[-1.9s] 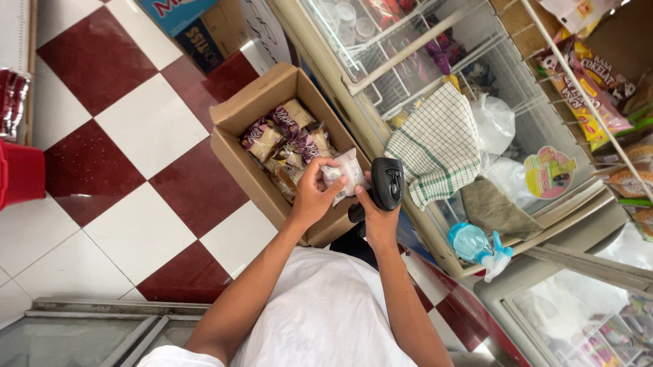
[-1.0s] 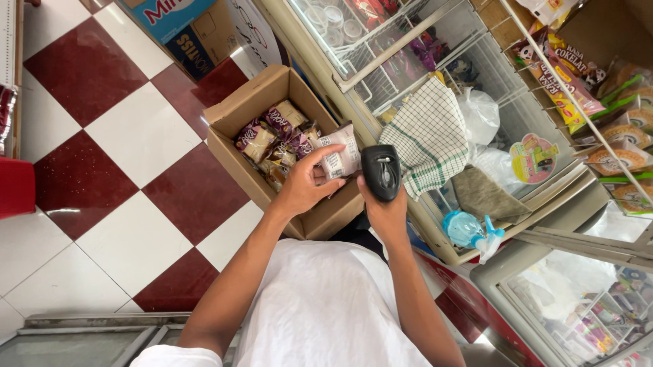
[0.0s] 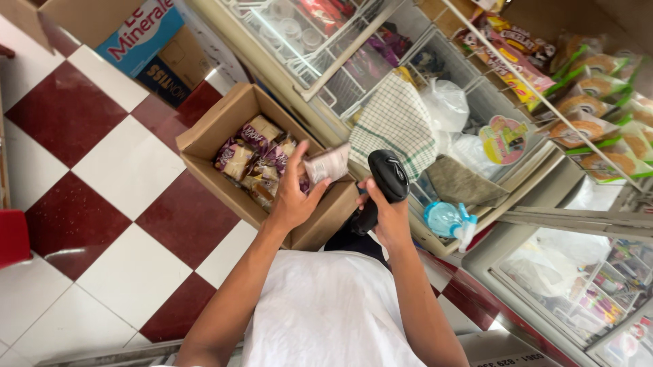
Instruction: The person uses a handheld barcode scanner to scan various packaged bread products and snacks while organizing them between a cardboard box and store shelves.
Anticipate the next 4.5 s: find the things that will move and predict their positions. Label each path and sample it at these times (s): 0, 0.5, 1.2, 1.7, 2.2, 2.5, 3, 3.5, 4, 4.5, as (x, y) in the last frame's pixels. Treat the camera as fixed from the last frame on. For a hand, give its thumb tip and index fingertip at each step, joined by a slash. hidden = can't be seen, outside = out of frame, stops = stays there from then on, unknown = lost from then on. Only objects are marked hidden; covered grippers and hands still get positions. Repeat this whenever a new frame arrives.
black handheld barcode scanner: (385, 180) (440, 170) (515, 160) (581, 167) (545, 139) (536, 124) (547, 122) (555, 126) (492, 147) (366, 202)
small round pastry in brown wrapper: (326, 164) (423, 169) (516, 171) (617, 139) outside outside outside outside (574, 94) (574, 94)
left hand: (325, 181)/(305, 147) (388, 181)/(407, 161) (470, 182)/(466, 153) (563, 143)/(557, 127) (592, 95)/(589, 78) (613, 91)/(618, 68) (608, 89)/(626, 61) (587, 91)/(602, 82) (498, 126)/(504, 122) (325, 205)/(325, 205)
right hand: (370, 182)/(369, 175) (414, 180)/(423, 168) (493, 169)/(493, 153) (554, 160)/(559, 156) (531, 153)/(585, 119) (527, 145)/(573, 110) (535, 148)/(584, 106) (541, 148)/(585, 113) (476, 158)/(481, 157) (356, 207)/(353, 206)

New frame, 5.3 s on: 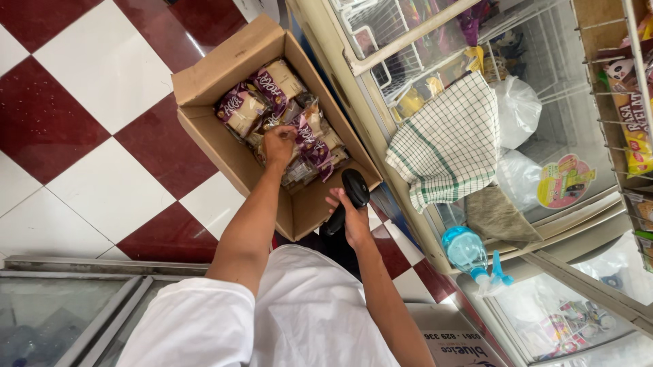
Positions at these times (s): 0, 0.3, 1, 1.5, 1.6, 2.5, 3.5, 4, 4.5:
black handheld barcode scanner: (353, 192) (353, 187) (375, 161) (395, 155) (399, 154) (412, 149) (421, 186) (432, 182) (444, 181)
purple Aoka bread pack: (309, 128) (315, 142) (328, 171) (332, 161) (335, 160) (360, 184) (386, 213) (378, 188) (386, 196)
left hand: (294, 135)/(294, 132) (303, 162)/(305, 161) (305, 151)/(289, 131) (316, 169)/(315, 131) (320, 176)/(321, 140) (350, 179)/(346, 132) (353, 195)/(348, 204) (324, 191)/(328, 190) (380, 214)/(380, 187)
right hand: (341, 191)/(336, 189) (342, 186)/(338, 181) (356, 171)/(356, 159) (362, 163)/(375, 151) (363, 162)/(378, 150) (375, 173)/(389, 153) (382, 209)/(412, 190) (395, 199)/(406, 177) (421, 192)/(441, 177)

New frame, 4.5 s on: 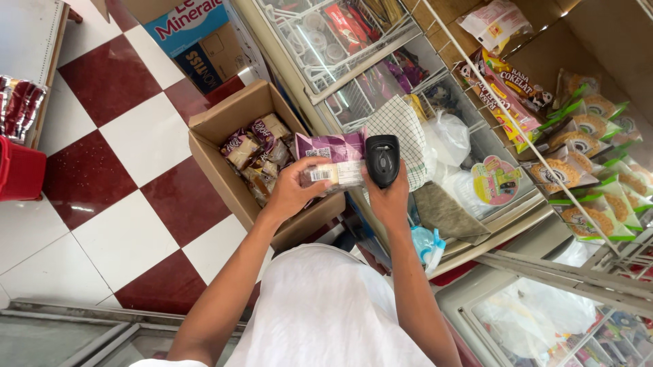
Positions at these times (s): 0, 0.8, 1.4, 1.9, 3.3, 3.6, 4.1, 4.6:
black handheld barcode scanner: (382, 161) (349, 196) (438, 190) (482, 212) (353, 214) (326, 189) (314, 163) (317, 132)
purple Aoka bread pack: (331, 160) (349, 145) (388, 184) (426, 191) (317, 244) (293, 217) (263, 143) (265, 111)
left hand: (330, 184)/(332, 164) (344, 182)/(346, 154) (362, 190)/(373, 174) (381, 184)/(392, 159) (312, 251)/(317, 242) (280, 214)/(286, 206) (247, 145)/(254, 147) (239, 114)/(244, 95)
right hand: (363, 169)/(380, 159) (333, 209)/(342, 209) (446, 186)/(430, 177) (458, 204)/(475, 198) (324, 233)/(336, 220) (300, 206)/(311, 190) (291, 162)/(301, 159) (295, 130)/(314, 122)

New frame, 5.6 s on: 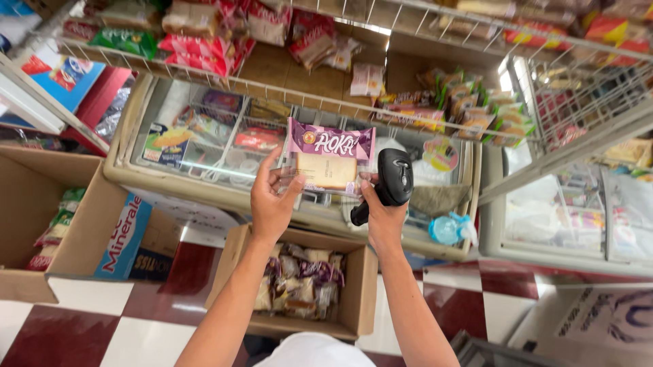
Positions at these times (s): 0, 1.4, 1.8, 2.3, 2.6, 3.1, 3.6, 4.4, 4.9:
black handheld barcode scanner: (393, 179) outside outside (357, 104) (358, 223) (374, 287) (361, 286) (350, 286) (350, 276)
purple Aoka bread pack: (329, 156) outside outside outside hidden hidden hidden hidden hidden
left hand: (301, 177)/(288, 154) outside outside (329, 99)/(332, 94) (322, 218)/(324, 218) (315, 295)/(317, 296) (321, 287)/(316, 278) (314, 280)/(307, 277) (306, 279)/(305, 282)
right hand: (365, 184)/(375, 174) outside outside (339, 110)/(342, 102) (344, 227)/(345, 223) (363, 288)/(364, 287) (354, 290)/(352, 293) (344, 291)/(344, 295) (345, 281)/(343, 283)

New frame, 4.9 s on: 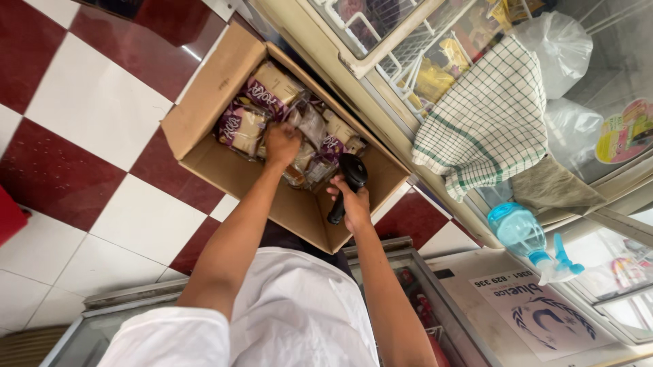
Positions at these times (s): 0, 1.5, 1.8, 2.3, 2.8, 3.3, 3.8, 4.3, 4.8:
black handheld barcode scanner: (351, 176) (440, 238) (446, 280) (442, 318) (410, 329) (405, 361) outside (619, 366) outside
small round pastry in brown wrapper: (291, 120) (402, 257) (402, 305) (379, 346) outside outside outside outside outside
small round pastry in brown wrapper: (310, 124) (478, 163) stops
left hand: (295, 133)/(293, 135) (389, 279)/(389, 258) (414, 320)/(406, 294) (392, 365)/(377, 346) outside outside/(357, 366) outside/(417, 362) outside outside
right hand: (338, 179)/(337, 178) (416, 248)/(419, 235) (414, 297)/(426, 280) (403, 329)/(413, 315) (376, 340)/(385, 326) outside/(384, 362) outside outside/(576, 350) outside

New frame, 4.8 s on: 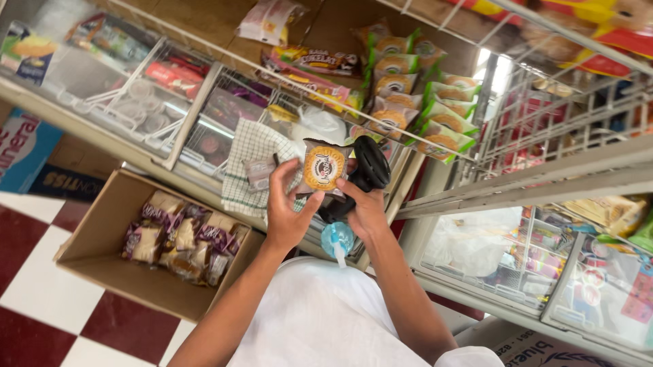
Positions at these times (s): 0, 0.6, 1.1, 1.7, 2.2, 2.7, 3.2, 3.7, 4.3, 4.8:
black handheld barcode scanner: (369, 168) (413, 163) (436, 161) (411, 138) (410, 130) (410, 137) (420, 143) (412, 147) (321, 155) (290, 160)
small round pastry in brown wrapper: (324, 167) (365, 142) (407, 119) (448, 99) (457, 88) (457, 94) (456, 98) (447, 107) (449, 128) (449, 128)
small round pastry in brown wrapper: (261, 171) (261, 171) (261, 171) (261, 171) (261, 171) (261, 171) (261, 171) (261, 171) (261, 171) (265, 154)
left hand: (320, 195)/(295, 165) (366, 151)/(356, 128) (406, 123)/(394, 105) (447, 100)/(439, 83) (453, 91)/(449, 64) (444, 95)/(456, 76) (454, 111)/(470, 92) (443, 110)/(455, 103) (279, 166)/(276, 165) (261, 164)/(241, 157)
right hand: (338, 183)/(348, 162) (384, 164)/(397, 150) (411, 157)/(421, 149) (403, 151)/(442, 120) (403, 150)/(441, 108) (400, 154)/(440, 112) (410, 157)/(451, 118) (404, 161)/(442, 122) (329, 175)/(329, 157) (282, 176)/(288, 176)

